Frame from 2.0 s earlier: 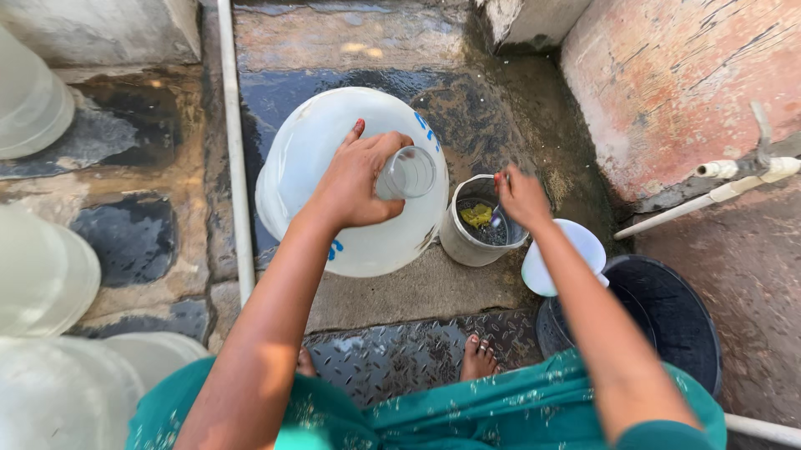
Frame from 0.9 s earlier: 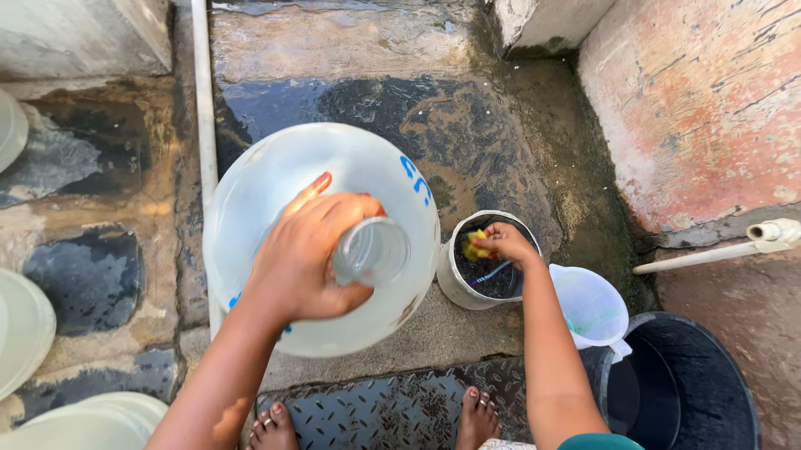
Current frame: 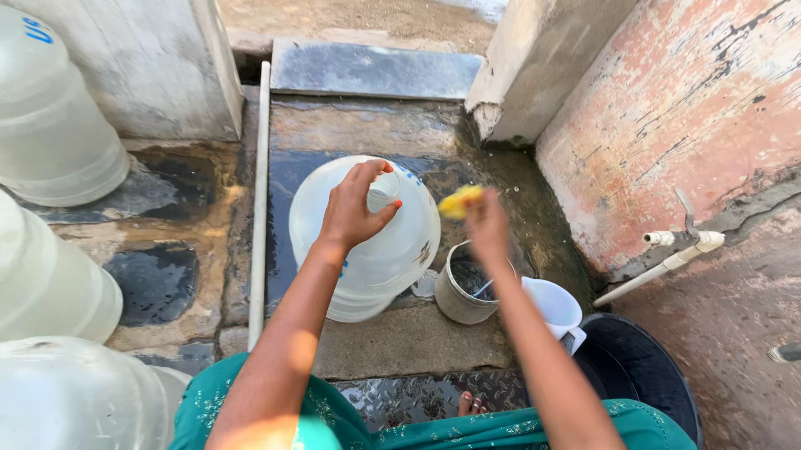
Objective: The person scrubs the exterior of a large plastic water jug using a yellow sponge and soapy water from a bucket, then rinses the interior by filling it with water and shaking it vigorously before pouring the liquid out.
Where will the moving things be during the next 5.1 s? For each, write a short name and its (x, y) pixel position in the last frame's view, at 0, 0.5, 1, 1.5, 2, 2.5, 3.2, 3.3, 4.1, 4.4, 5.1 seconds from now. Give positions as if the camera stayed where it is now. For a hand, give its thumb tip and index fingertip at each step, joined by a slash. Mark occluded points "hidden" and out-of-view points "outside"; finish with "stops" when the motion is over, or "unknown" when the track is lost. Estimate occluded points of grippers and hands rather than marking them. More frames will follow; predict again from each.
large clear plastic water jug with blue US lettering: (363, 238) (354, 251) (357, 254) (349, 249) (368, 230) (375, 220) stops
yellow sponge: (459, 201) (413, 212) (405, 207) (413, 210) (467, 206) (466, 194) (420, 173) (420, 174) (419, 173) (427, 174) (487, 184)
left hand: (398, 204)/(388, 168) (368, 222)/(362, 188) (358, 225)/(351, 193) (336, 208)/(316, 182) (389, 174)/(372, 137) (417, 160)/(419, 127) (408, 160)/(403, 162) (407, 157)/(403, 165) (418, 167)/(408, 152) (422, 164)/(412, 138) (477, 156)/(469, 144)
right hand: (467, 203)/(471, 200) (417, 203)/(412, 190) (413, 198)/(403, 173) (419, 213)/(415, 189) (487, 193)/(455, 184) (471, 181)/(462, 174) (428, 170)/(435, 166) (429, 168)/(435, 165) (425, 179)/(420, 169) (428, 174)/(431, 183) (496, 169)/(488, 178)

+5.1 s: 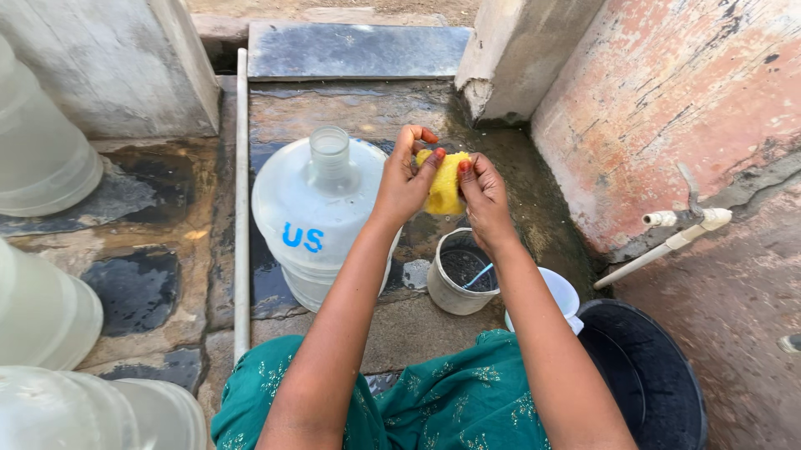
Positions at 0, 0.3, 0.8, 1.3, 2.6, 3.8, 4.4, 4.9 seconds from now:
large clear plastic water jug with blue US lettering: (325, 219) (325, 219) (325, 219) (325, 219) (325, 219) (325, 219) (325, 219) (361, 196)
yellow sponge: (443, 183) (462, 177) (440, 176) (404, 193) (359, 194) (373, 202) (375, 174) (377, 159)
left hand: (442, 150)/(434, 137) (459, 170)/(449, 147) (437, 184)/(432, 137) (389, 207)/(403, 153) (337, 203)/(371, 167) (333, 197)/(332, 166) (334, 217)/(331, 203) (408, 182)/(407, 168)
right hand: (464, 163)/(456, 172) (473, 164)/(472, 159) (460, 164)/(456, 156) (412, 184)/(416, 164) (406, 229)/(403, 219) (382, 194)/(384, 186) (378, 176)/(386, 158) (360, 189)/(377, 159)

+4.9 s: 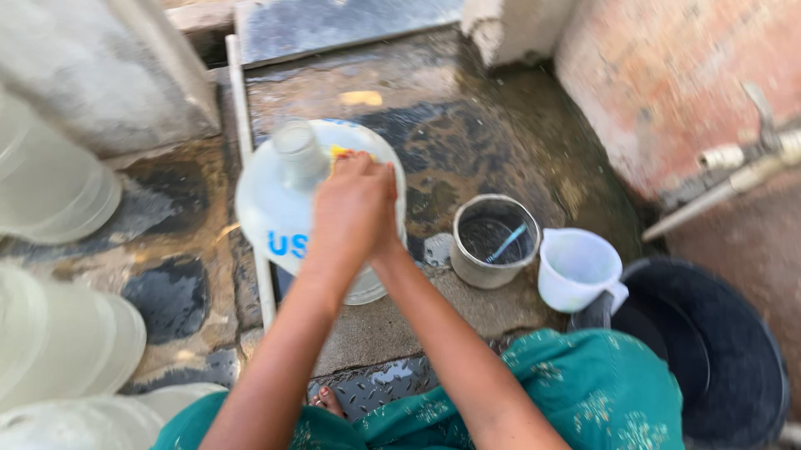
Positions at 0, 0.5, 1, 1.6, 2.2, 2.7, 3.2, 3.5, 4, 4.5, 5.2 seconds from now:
large clear plastic water jug with blue US lettering: (322, 210) (327, 203) (329, 228) (296, 268) (274, 273) (282, 258) (284, 242) (284, 240) (301, 246) (302, 247) (309, 247)
yellow sponge: (343, 157) (333, 178) (338, 178) (358, 211) (300, 170) (320, 198) (314, 211) (397, 208) (405, 210) (414, 212) (378, 211)
left hand: (373, 182)/(369, 166) (524, 179)/(520, 172) (337, 136)/(316, 143) (228, 232)/(220, 229) (198, 219)/(192, 223) (190, 229)/(182, 225) (169, 218)/(159, 219) (160, 217)/(154, 219) (180, 218)/(171, 217) (171, 217)/(158, 220) (176, 217)/(162, 219)
right hand: (331, 194)/(343, 158) (333, 188)/(336, 156) (336, 187)/(341, 159) (355, 240)/(358, 206) (309, 164)/(300, 171) (331, 207)/(327, 188) (324, 240)/(309, 218) (400, 212)/(400, 204) (432, 220)/(425, 226) (415, 211)/(414, 203) (387, 201)/(377, 199)

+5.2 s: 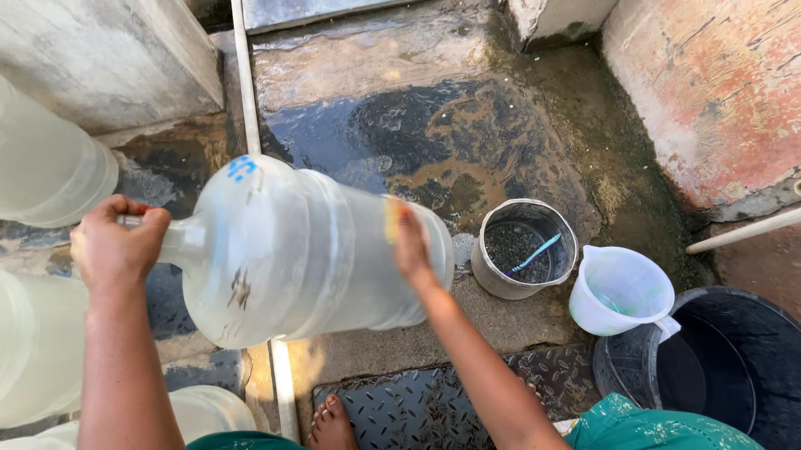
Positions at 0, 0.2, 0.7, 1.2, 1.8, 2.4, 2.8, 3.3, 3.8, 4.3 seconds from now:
large clear plastic water jug with blue US lettering: (310, 252) (308, 253) (310, 247) (303, 255) (301, 242) (299, 250) (298, 244) (292, 233) (291, 230) (295, 236)
yellow sponge: (392, 219) (375, 216) (316, 206) (314, 189) (312, 189) (252, 221) (376, 229) (349, 216) (372, 208) (390, 201)
left hand: (157, 215)/(142, 216) (160, 213)/(148, 214) (158, 207)/(143, 210) (168, 208)/(154, 212) (206, 202)/(163, 200) (206, 209)/(172, 204) (196, 216)/(172, 207) (184, 206)/(150, 197) (166, 210)/(141, 206) (165, 208)/(137, 212)
right hand: (404, 211)/(391, 203) (377, 228)/(384, 210) (313, 241)/(323, 187) (331, 214)/(320, 176) (326, 229)/(322, 186) (234, 305)/(258, 230) (367, 261)/(389, 212) (340, 275)/(353, 219) (466, 220)/(429, 232) (385, 216)/(389, 196)

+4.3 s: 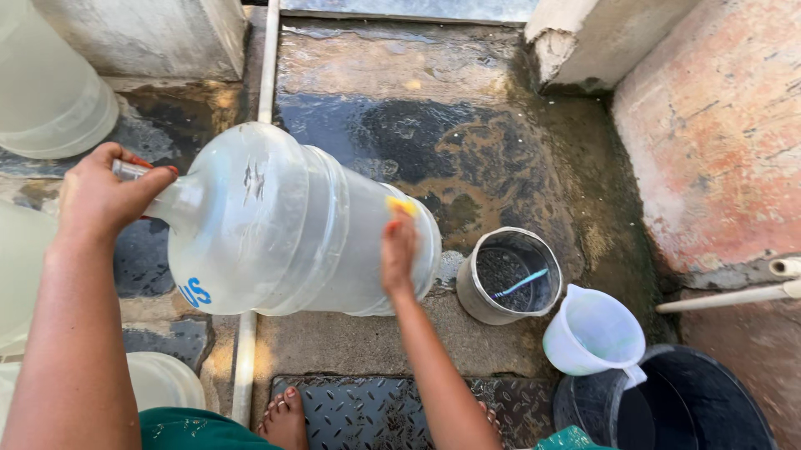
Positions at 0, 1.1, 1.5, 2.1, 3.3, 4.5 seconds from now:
large clear plastic water jug with blue US lettering: (298, 225) (295, 225) (298, 232) (299, 249) (310, 236) (309, 224)
yellow sponge: (400, 207) (389, 194) (320, 292) (271, 316) (344, 297) (435, 273)
left hand: (170, 174)/(139, 173) (168, 176)/(142, 172) (170, 177)/(143, 175) (208, 185)/(172, 173) (219, 183)/(188, 174) (171, 180)/(150, 178)
right hand: (395, 221)/(398, 202) (401, 198)/(391, 184) (269, 361)/(310, 286) (212, 367)/(239, 301) (298, 357)/(338, 296) (473, 251)/(427, 250)

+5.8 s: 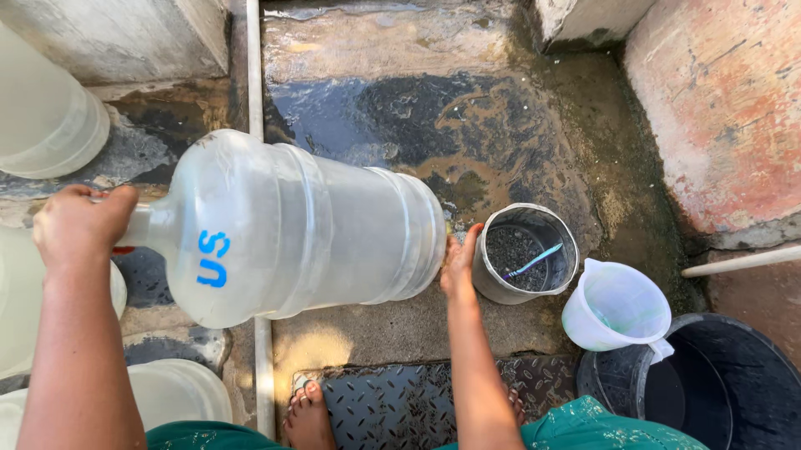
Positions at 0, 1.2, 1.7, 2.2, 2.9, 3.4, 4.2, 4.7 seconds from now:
large clear plastic water jug with blue US lettering: (298, 230) (303, 244) (302, 239) (312, 267) (312, 298) (307, 290) (304, 247) (314, 247)
yellow sponge: (448, 240) (413, 207) (306, 305) (280, 332) (311, 319) (339, 328) (427, 233) (394, 206)
left hand: (126, 191)/(98, 201) (198, 206)/(167, 192) (209, 194)/(181, 188) (226, 216)/(179, 205) (251, 272)/(211, 251) (228, 265)/(184, 239) (177, 240)/(137, 223) (173, 248)/(145, 227)
right hand: (481, 231)/(439, 231) (418, 207)/(419, 179) (250, 376)/(314, 298) (241, 415)/(249, 332) (266, 392)/(288, 312) (298, 391)/(359, 309) (408, 270)/(430, 225) (401, 245)/(400, 198)

